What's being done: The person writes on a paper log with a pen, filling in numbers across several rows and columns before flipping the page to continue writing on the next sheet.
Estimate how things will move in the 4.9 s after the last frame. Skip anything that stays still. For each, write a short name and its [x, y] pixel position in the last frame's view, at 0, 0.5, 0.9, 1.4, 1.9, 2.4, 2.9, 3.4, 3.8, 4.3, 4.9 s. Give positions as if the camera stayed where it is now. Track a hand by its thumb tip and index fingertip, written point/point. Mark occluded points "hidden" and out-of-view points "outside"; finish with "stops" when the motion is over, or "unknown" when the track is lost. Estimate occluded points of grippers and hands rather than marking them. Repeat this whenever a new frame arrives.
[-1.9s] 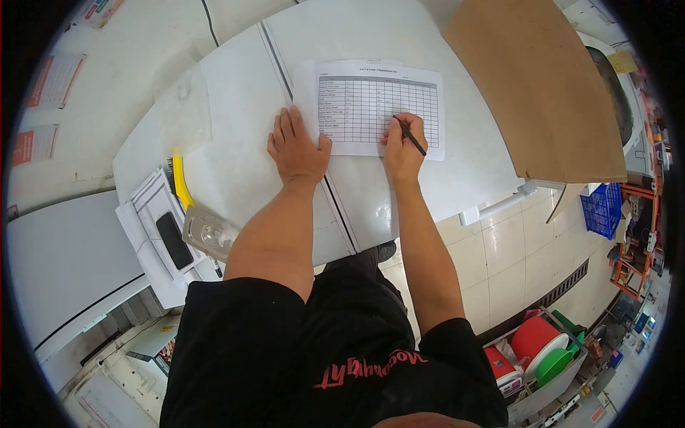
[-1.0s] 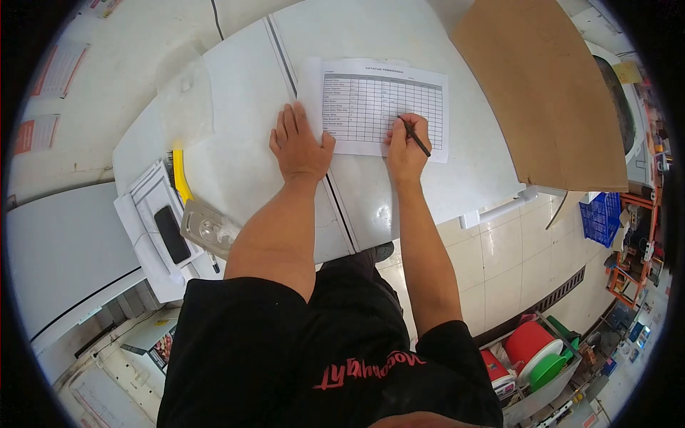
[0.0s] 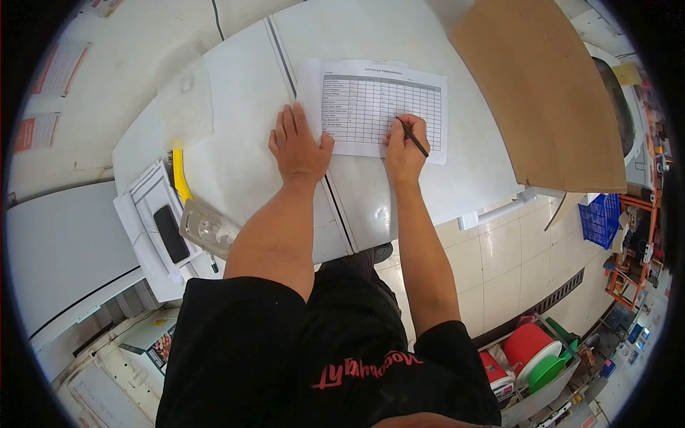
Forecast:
black pen: [413, 138] [413, 138] [413, 137] [414, 137] [415, 137] [422, 138] [412, 124] stops
right hand: [396, 121]/[398, 119] [397, 122]/[398, 119] [397, 121]/[398, 119] [396, 121]/[398, 118] [397, 121]/[398, 119] [402, 120]/[403, 119] [387, 109]/[391, 113] stops

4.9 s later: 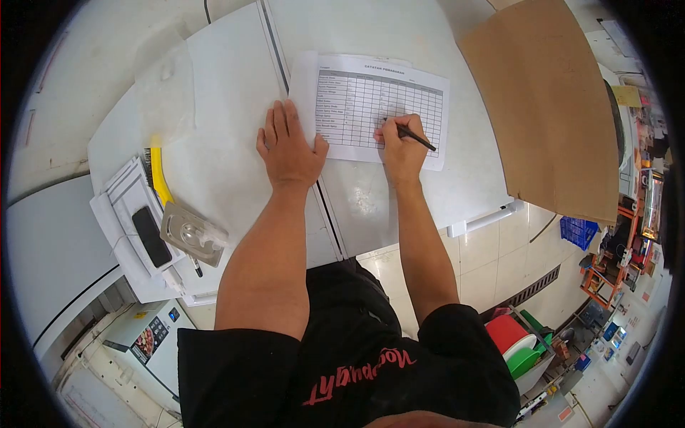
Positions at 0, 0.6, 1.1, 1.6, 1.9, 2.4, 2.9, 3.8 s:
black pen: [412, 135] [411, 136] [416, 98] stops
right hand: [388, 120]/[391, 126] [389, 120]/[391, 125] [393, 85]/[395, 90] [390, 86]/[391, 91] stops

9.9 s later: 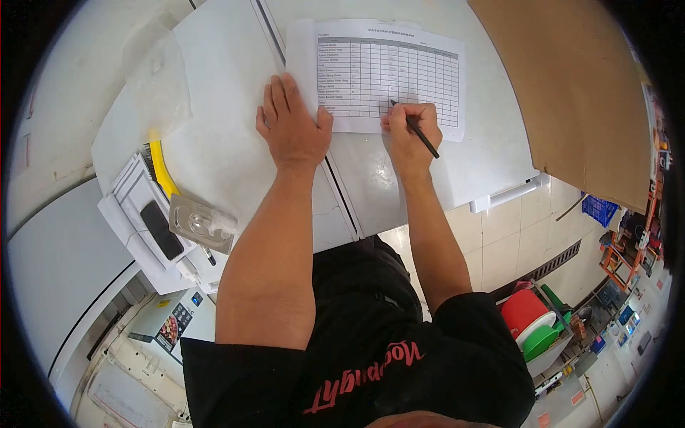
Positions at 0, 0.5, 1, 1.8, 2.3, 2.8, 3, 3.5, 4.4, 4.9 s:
black pen: [417, 131] [416, 131] [417, 130] [431, 133] [493, 146] [480, 138] stops
right hand: [395, 106]/[401, 110] [395, 107]/[400, 112] [395, 108]/[400, 113] [416, 104]/[416, 104] [488, 120]/[488, 117] [469, 117]/[483, 113] [470, 117]/[482, 114] unknown

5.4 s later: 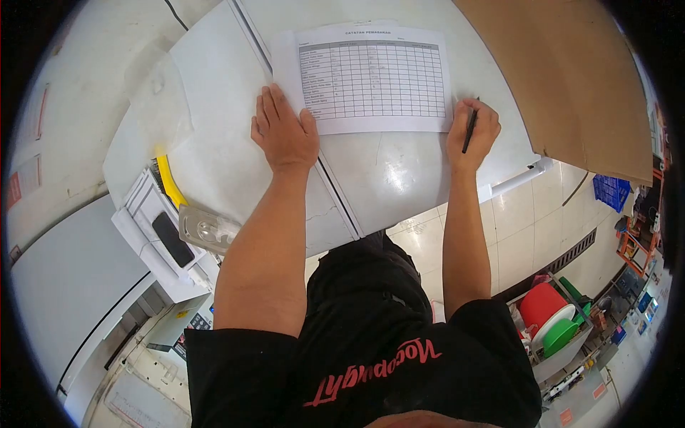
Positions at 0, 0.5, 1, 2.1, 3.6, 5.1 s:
black pen: [470, 127] [470, 127] [470, 127] [408, 117] [406, 119] [493, 124]
right hand: [460, 105]/[466, 102] [461, 106]/[466, 101] [461, 106]/[466, 101] [381, 97]/[387, 101] [380, 103]/[386, 108] [486, 95]/[482, 94]

